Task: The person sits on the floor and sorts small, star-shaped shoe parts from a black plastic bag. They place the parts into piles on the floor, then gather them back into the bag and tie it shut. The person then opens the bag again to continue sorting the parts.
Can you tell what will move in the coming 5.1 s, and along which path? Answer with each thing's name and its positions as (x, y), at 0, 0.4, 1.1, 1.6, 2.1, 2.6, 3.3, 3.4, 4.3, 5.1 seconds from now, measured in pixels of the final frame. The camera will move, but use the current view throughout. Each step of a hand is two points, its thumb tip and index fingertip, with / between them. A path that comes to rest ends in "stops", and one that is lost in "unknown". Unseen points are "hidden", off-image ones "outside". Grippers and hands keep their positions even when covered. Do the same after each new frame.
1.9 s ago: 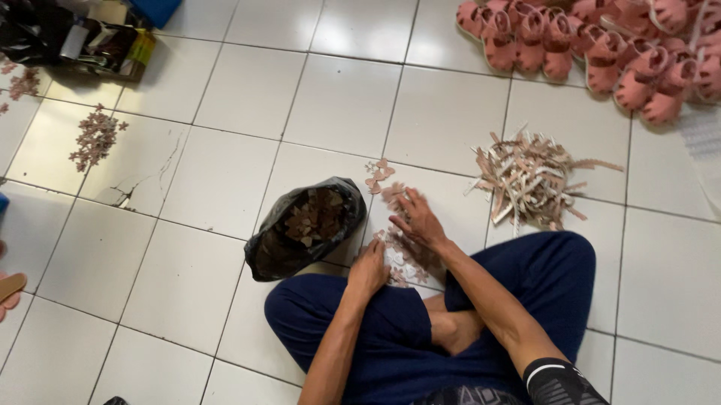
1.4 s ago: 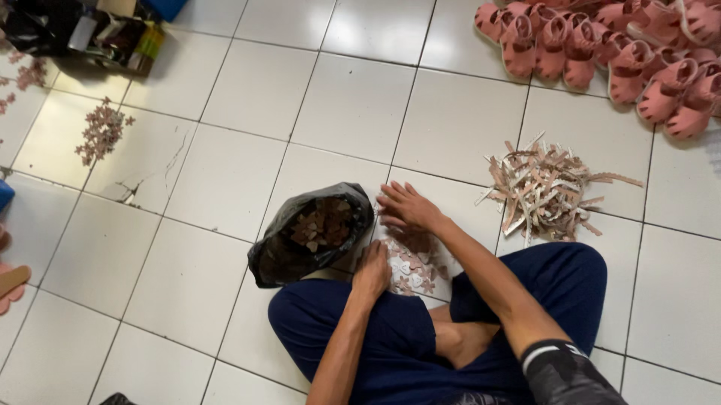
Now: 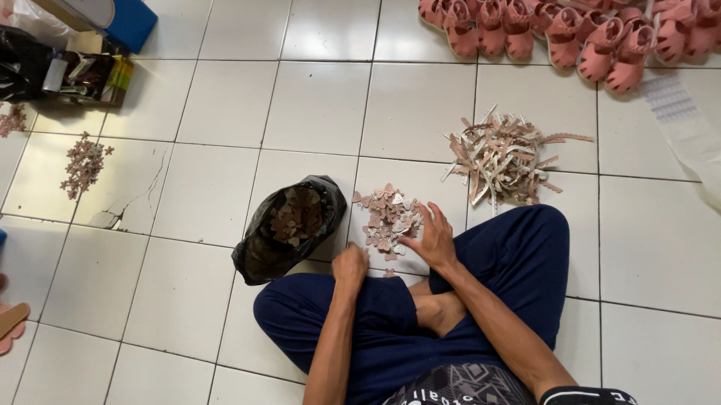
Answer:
black plastic bag of shoe parts: (290, 228) (290, 228) (290, 228) (302, 218) (328, 200) (324, 207) (324, 210) (323, 207) (362, 194) (368, 201)
bunch of small pink star and butterfly cutouts: (389, 218) (386, 214) (393, 217) (387, 196) hidden hidden hidden hidden hidden hidden
left hand: (368, 249)/(357, 247) (373, 219)/(365, 205) (383, 229)/(386, 217) (268, 245)/(258, 248) (294, 227)/(294, 218) (281, 222)/(280, 221) (308, 223)/(274, 217) (310, 206)/(277, 190) (319, 226)/(286, 202) (374, 255)/(371, 251)
right hand: (395, 243)/(419, 204) (386, 262)/(400, 209) (395, 220)/(389, 204) (377, 188)/(380, 186) (316, 222)/(322, 194) (420, 235)/(436, 215) (394, 234)/(388, 224) (398, 227)/(396, 223) (388, 192)/(393, 181) (432, 207)/(429, 209)

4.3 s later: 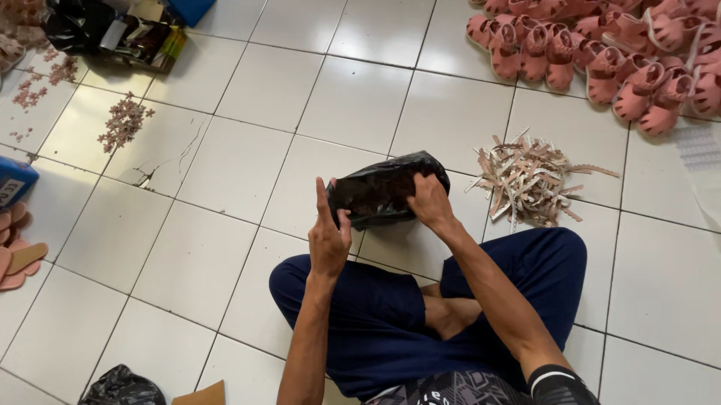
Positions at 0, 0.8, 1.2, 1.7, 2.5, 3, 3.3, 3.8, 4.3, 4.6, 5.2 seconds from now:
left hand: (343, 213)/(318, 183) (388, 252)/(385, 248) (393, 243)/(391, 239) (393, 191)/(378, 182) (432, 194)/(427, 188) (417, 192)/(409, 171) (432, 216)/(417, 183) (382, 194)/(368, 181) (383, 211)/(352, 183) (382, 216)/(370, 206) (336, 194)/(337, 184)
right hand: (410, 196)/(416, 185) (449, 218)/(445, 219) (445, 220)/(444, 221) (445, 220)/(444, 222) (442, 221)/(440, 223) (440, 221)/(439, 223) (449, 213)/(442, 215) (430, 174)/(424, 175) (431, 174)/(442, 166) (407, 200)/(408, 175) (442, 157)/(436, 148)

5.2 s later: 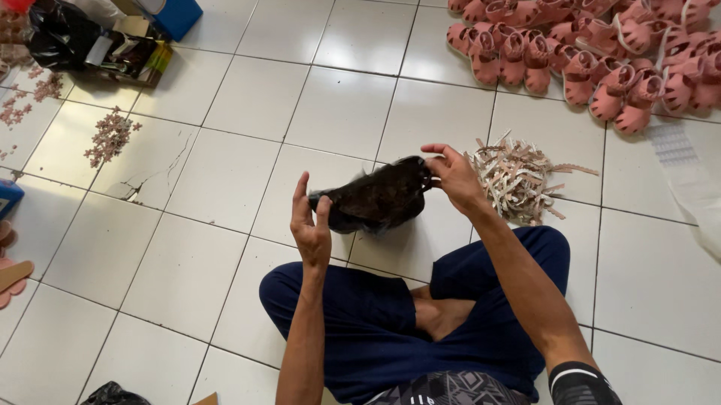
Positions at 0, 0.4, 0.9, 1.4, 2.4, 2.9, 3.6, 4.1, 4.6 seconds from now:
black plastic bag of shoe parts: (375, 198) (383, 223) (391, 224) (399, 233) (397, 238) (389, 236) (392, 235) (394, 237) (400, 235)
left hand: (323, 200)/(324, 190) (331, 201)/(339, 202) (400, 219)/(406, 219) (365, 205)/(375, 198) (379, 228)/(369, 212) (387, 237)/(364, 218) (392, 244)/(369, 215) (383, 249)/(376, 247) (360, 232)/(369, 241)
right hand: (426, 161)/(421, 152) (433, 208)/(441, 193) (391, 181)/(380, 182) (395, 222)/(393, 207) (406, 194)/(416, 205) (391, 230)/(403, 207) (393, 227)/(407, 207) (415, 219)/(422, 223) (424, 193)/(429, 203)

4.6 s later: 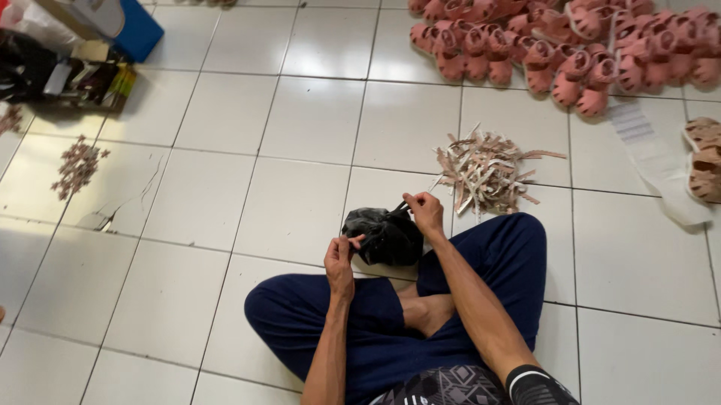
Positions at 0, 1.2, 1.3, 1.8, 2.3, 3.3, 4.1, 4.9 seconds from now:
black plastic bag of shoe parts: (384, 236) (385, 254) (386, 255) (386, 254) (388, 250) (389, 246) (377, 242) (373, 241)
left hand: (344, 237)/(354, 245) (384, 246)/(380, 239) (387, 249)/(385, 243) (378, 238)/(374, 233) (391, 246)/(387, 238) (368, 236)/(371, 236) (369, 238)/(365, 228) (371, 238)/(369, 235)
right hand: (403, 192)/(410, 202) (381, 228)/(380, 222) (385, 228)/(387, 223) (386, 239)/(383, 232) (403, 235)/(396, 236) (400, 227)/(395, 228) (380, 235)/(387, 212) (378, 221)/(374, 216)

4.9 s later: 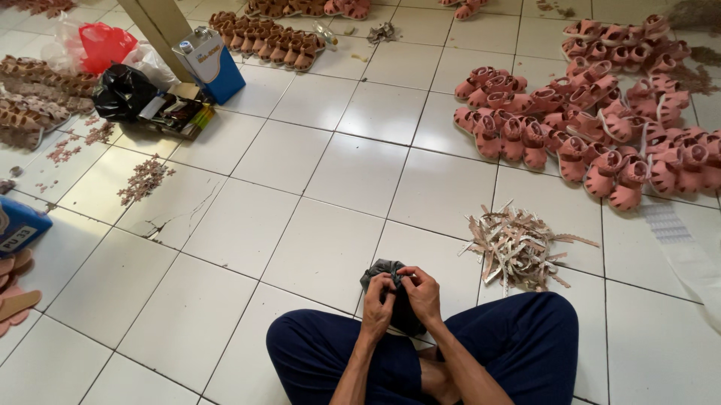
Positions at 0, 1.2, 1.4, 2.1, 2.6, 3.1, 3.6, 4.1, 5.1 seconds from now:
black plastic bag of shoe parts: (395, 295) (398, 280) (393, 288) (398, 287) (389, 290) (407, 295) (415, 298) (417, 293) (414, 304)
left hand: (394, 292)/(393, 288) (385, 291)/(383, 279) (391, 293)/(384, 273) (364, 258)/(370, 263) (381, 259)/(383, 265) (414, 284)/(409, 272) (407, 282)/(406, 264) (392, 274)/(400, 265) (399, 296)/(411, 281)
right hand: (403, 276)/(400, 271) (411, 265)/(413, 255) (402, 283)/(400, 272) (417, 257)/(411, 256) (408, 263)/(398, 262) (421, 268)/(419, 257) (420, 283)/(413, 282) (433, 263)/(428, 266) (413, 290)/(406, 285)

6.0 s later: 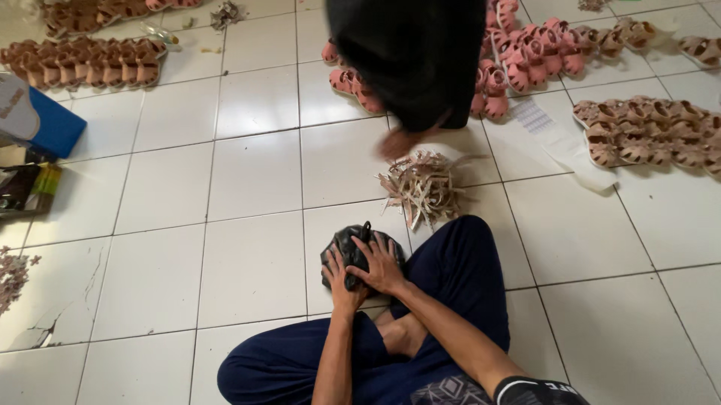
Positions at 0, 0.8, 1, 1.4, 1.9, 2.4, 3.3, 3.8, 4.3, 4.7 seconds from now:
black plastic bag of shoe parts: (360, 258) (361, 261) (361, 258) (359, 263) (359, 262) (354, 277) (349, 272) (356, 278) (352, 271) (329, 317)
left hand: (374, 273)/(348, 244) (366, 273)/(348, 248) (371, 272)/(339, 246) (357, 262)/(357, 246) (347, 262)/(349, 251) (376, 280)/(336, 245) (340, 268)/(339, 266) (353, 265)/(346, 259) (329, 237)/(342, 251) (295, 291)/(300, 283)
right hand: (346, 266)/(352, 233) (347, 262)/(358, 239) (355, 255)/(363, 235) (374, 242)/(372, 236) (376, 237)/(373, 229) (357, 270)/(352, 263) (351, 271)/(355, 249) (358, 280)/(357, 277) (364, 279)/(349, 261) (343, 313)/(339, 314)

